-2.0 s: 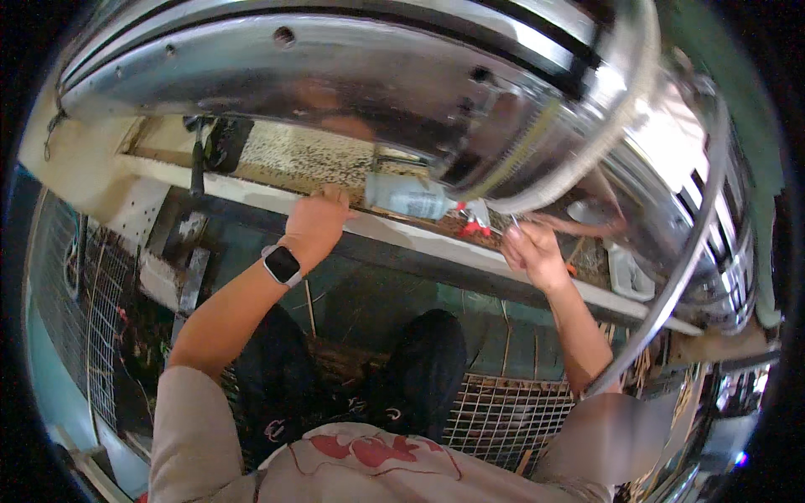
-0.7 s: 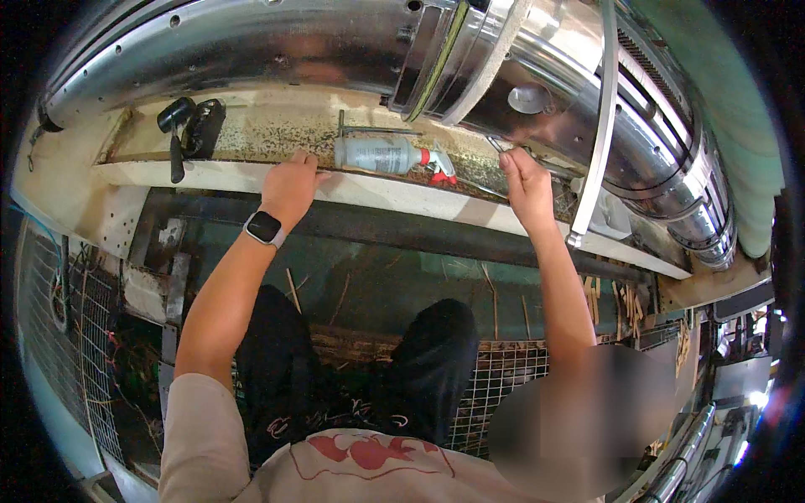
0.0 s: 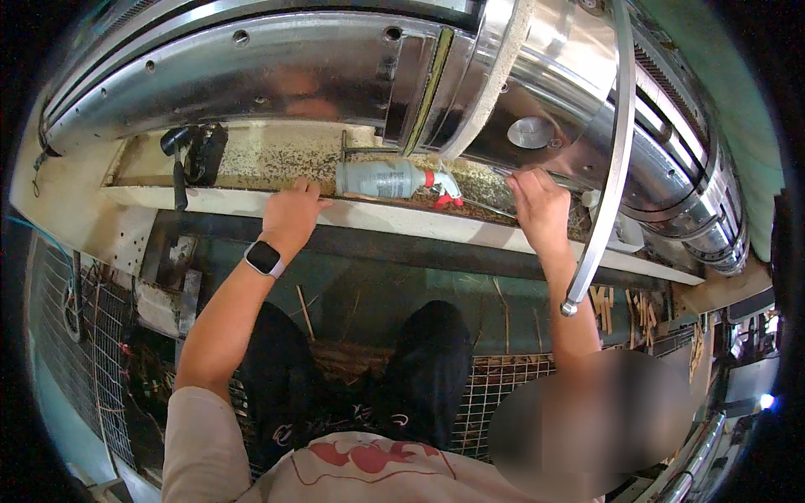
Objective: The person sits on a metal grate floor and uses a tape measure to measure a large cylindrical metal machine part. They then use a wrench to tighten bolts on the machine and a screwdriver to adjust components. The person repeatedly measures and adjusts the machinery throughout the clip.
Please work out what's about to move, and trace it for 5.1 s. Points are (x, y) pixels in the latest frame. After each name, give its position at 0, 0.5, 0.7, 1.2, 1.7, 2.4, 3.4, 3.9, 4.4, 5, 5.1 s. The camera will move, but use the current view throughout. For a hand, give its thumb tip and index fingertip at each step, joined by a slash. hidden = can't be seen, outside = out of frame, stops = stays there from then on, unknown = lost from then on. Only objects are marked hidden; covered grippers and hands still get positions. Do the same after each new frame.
long silver wrench bar: (620, 157) (620, 157) (620, 157) (620, 157) (620, 157) (705, 134) (647, 267) (632, 237) stops
teal tape measure: hidden hidden hidden hidden hidden (287, 244) (256, 235) hidden hidden (528, 451) (533, 412)
left hand: (326, 203)/(307, 196) (323, 202)/(305, 195) (319, 204)/(303, 195) (328, 201)/(310, 193) (329, 202)/(312, 192) (315, 206)/(308, 190) (280, 194)/(267, 174) (364, 396)/(350, 395) (466, 471)/(454, 479) (544, 413)/(531, 415) (547, 367)/(538, 363)
right hand: (509, 179)/(517, 178) (502, 180)/(517, 181) (496, 176)/(515, 183) (496, 181)/(510, 186) (571, 190)/(561, 216) (687, 131)/(684, 146) (646, 279)/(646, 284) (638, 240)/(639, 243) stops

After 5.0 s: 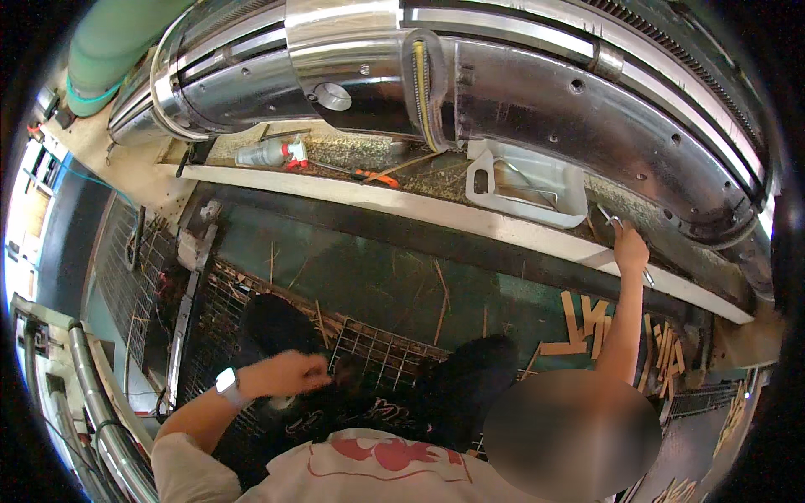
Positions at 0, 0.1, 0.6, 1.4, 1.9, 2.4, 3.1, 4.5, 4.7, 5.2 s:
small silver hex key: hidden hidden (618, 269) (375, 148) (369, 151) (375, 153) (371, 152) (359, 168) (377, 134) (392, 154)
teal tape measure: (282, 400) (298, 362) (344, 226) (354, 225) stops
left hand: (326, 382)/(319, 378) (341, 330)/(336, 322) (361, 195)/(356, 179) (365, 189)/(364, 176) stops
right hand: (615, 222)/(623, 228) (617, 225)/(624, 227) (608, 263)/(610, 255) (376, 178)/(390, 173) (366, 194)/(383, 188) (371, 200)/(390, 193) (370, 192)/(383, 185) (352, 174)/(361, 166) (366, 145)/(393, 163) (401, 143)/(420, 147)

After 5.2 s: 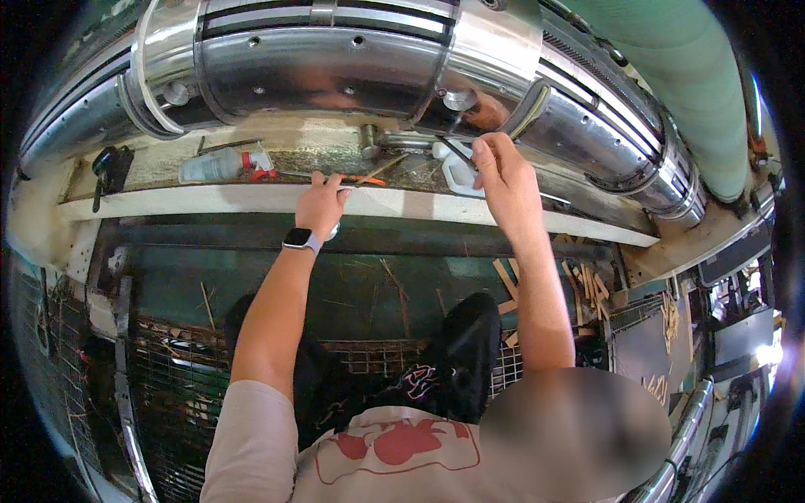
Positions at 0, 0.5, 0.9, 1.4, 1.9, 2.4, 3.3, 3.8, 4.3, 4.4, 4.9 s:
small silver hex key: (458, 152) (450, 155) (456, 152) (449, 146) (463, 155) (459, 169) (386, 165) (408, 162) (431, 160) (440, 147) (434, 166)
teal tape measure: (331, 231) (338, 233) (338, 238) (337, 234) (333, 237) (332, 236) (335, 229) (436, 203) (428, 210) (432, 206) (426, 209)
left hand: (346, 191)/(337, 181) (345, 195)/(340, 179) (345, 200)/(340, 183) (345, 199)/(341, 183) (343, 201)/(340, 183) (338, 199)/(336, 183) (344, 187)/(337, 182) (441, 152)/(444, 142) (435, 159)/(434, 145) (441, 151)/(443, 146) (434, 170)/(439, 157)
right hand: (480, 144)/(477, 147) (481, 153)/(461, 149) (467, 174)/(485, 170) (465, 166)/(479, 165) (472, 168)/(485, 169) (451, 169)/(450, 159) (395, 148)/(408, 143) (412, 168)/(414, 152) (416, 157)/(420, 138) (413, 165)/(417, 141) (418, 154)/(421, 144)

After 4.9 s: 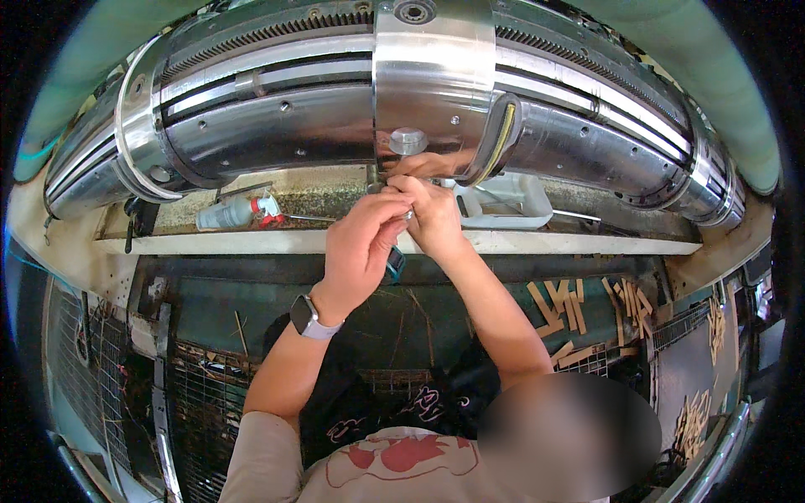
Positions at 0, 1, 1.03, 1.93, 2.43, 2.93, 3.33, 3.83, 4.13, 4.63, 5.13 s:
small silver hex key: (409, 213) (411, 208) (410, 206) (432, 189) (429, 181) (424, 191) (405, 215) (401, 193) (424, 186) (423, 181) (423, 188)
teal tape measure: (394, 264) hidden hidden (322, 280) (328, 271) hidden hidden hidden (326, 268) (328, 268) hidden
left hand: (402, 221)/(405, 206) (412, 231)/(400, 211) (413, 232)/(400, 215) (338, 247)/(323, 223) (343, 230)/(322, 222) (348, 231)/(328, 226) (350, 242)/(338, 237) (348, 232)/(329, 230) (347, 227)/(328, 225) (351, 228)/(330, 222) (350, 234)/(332, 229)
right hand: (398, 197)/(398, 186) (394, 193)/(399, 184) (393, 193)/(398, 183) (441, 208)/(436, 214) (441, 197)/(443, 198) (429, 199)/(420, 217) (433, 195)/(386, 211) (411, 199)/(395, 211) (429, 203)/(425, 217) (426, 188)/(428, 203) (422, 196)/(428, 219)

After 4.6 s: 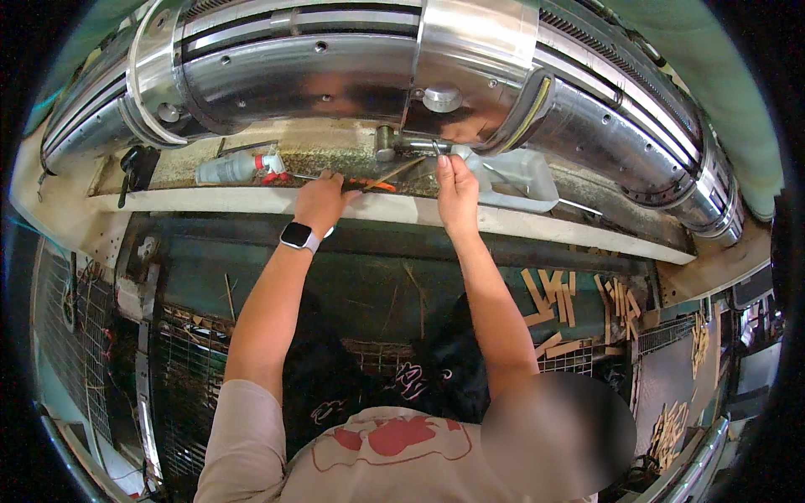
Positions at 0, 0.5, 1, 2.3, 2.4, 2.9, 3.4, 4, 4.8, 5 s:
small silver hex key: (438, 150) (437, 157) (445, 165) (418, 158) (416, 166) (407, 171) (420, 150) (415, 146) (421, 148) (433, 148)
left hand: (356, 193)/(335, 185) (354, 198)/(337, 193) (351, 204)/(337, 200) (360, 198)/(346, 195) (356, 200)/(346, 197) (343, 208)/(342, 200) (357, 197)/(340, 192) stops
right hand: (440, 157)/(440, 172) (435, 164)/(439, 188) (446, 165)/(447, 198) (434, 160)/(402, 181) (439, 163)/(400, 180) (432, 164)/(385, 164) (429, 164)/(423, 183) (417, 155)/(415, 165) (424, 156)/(421, 175) (427, 155)/(427, 171)

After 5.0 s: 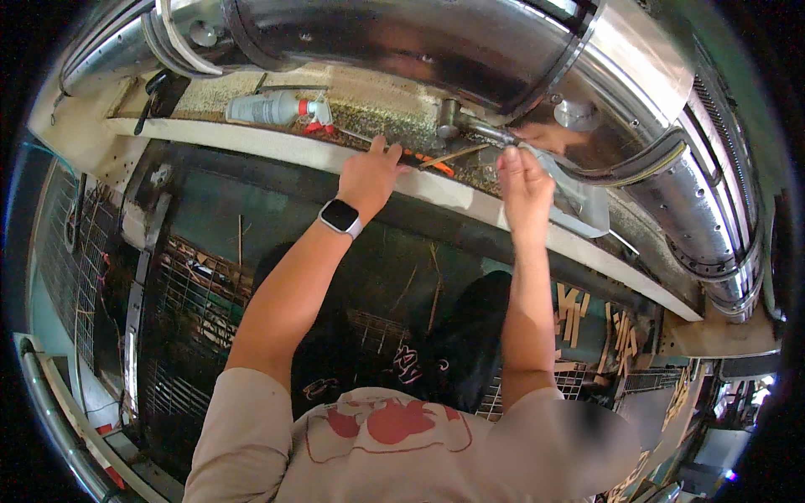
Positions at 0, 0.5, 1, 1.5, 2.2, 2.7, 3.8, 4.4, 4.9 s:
small silver hex key: (513, 145) (501, 142) (497, 152) (518, 151) (523, 159) (482, 182) (531, 312) (552, 329) (526, 279)
teal tape measure: hidden hidden hidden hidden hidden (362, 206) (362, 208) (351, 203) (409, 265)
left hand: (406, 167)/(391, 156) (408, 167)/(390, 153) (406, 177)/(392, 166) (408, 168)/(388, 156) (411, 173)/(394, 162) (397, 167)/(381, 154) (395, 170)/(393, 155) (390, 168)/(384, 151) (432, 251)/(436, 199)
right hand: (506, 150)/(499, 167) (499, 150)/(494, 175) (495, 162)/(498, 190) (521, 167)/(512, 181) (523, 168)/(511, 191) (490, 194)/(496, 202) (524, 314)/(521, 331) (545, 331)/(539, 335) (524, 288)/(514, 276)

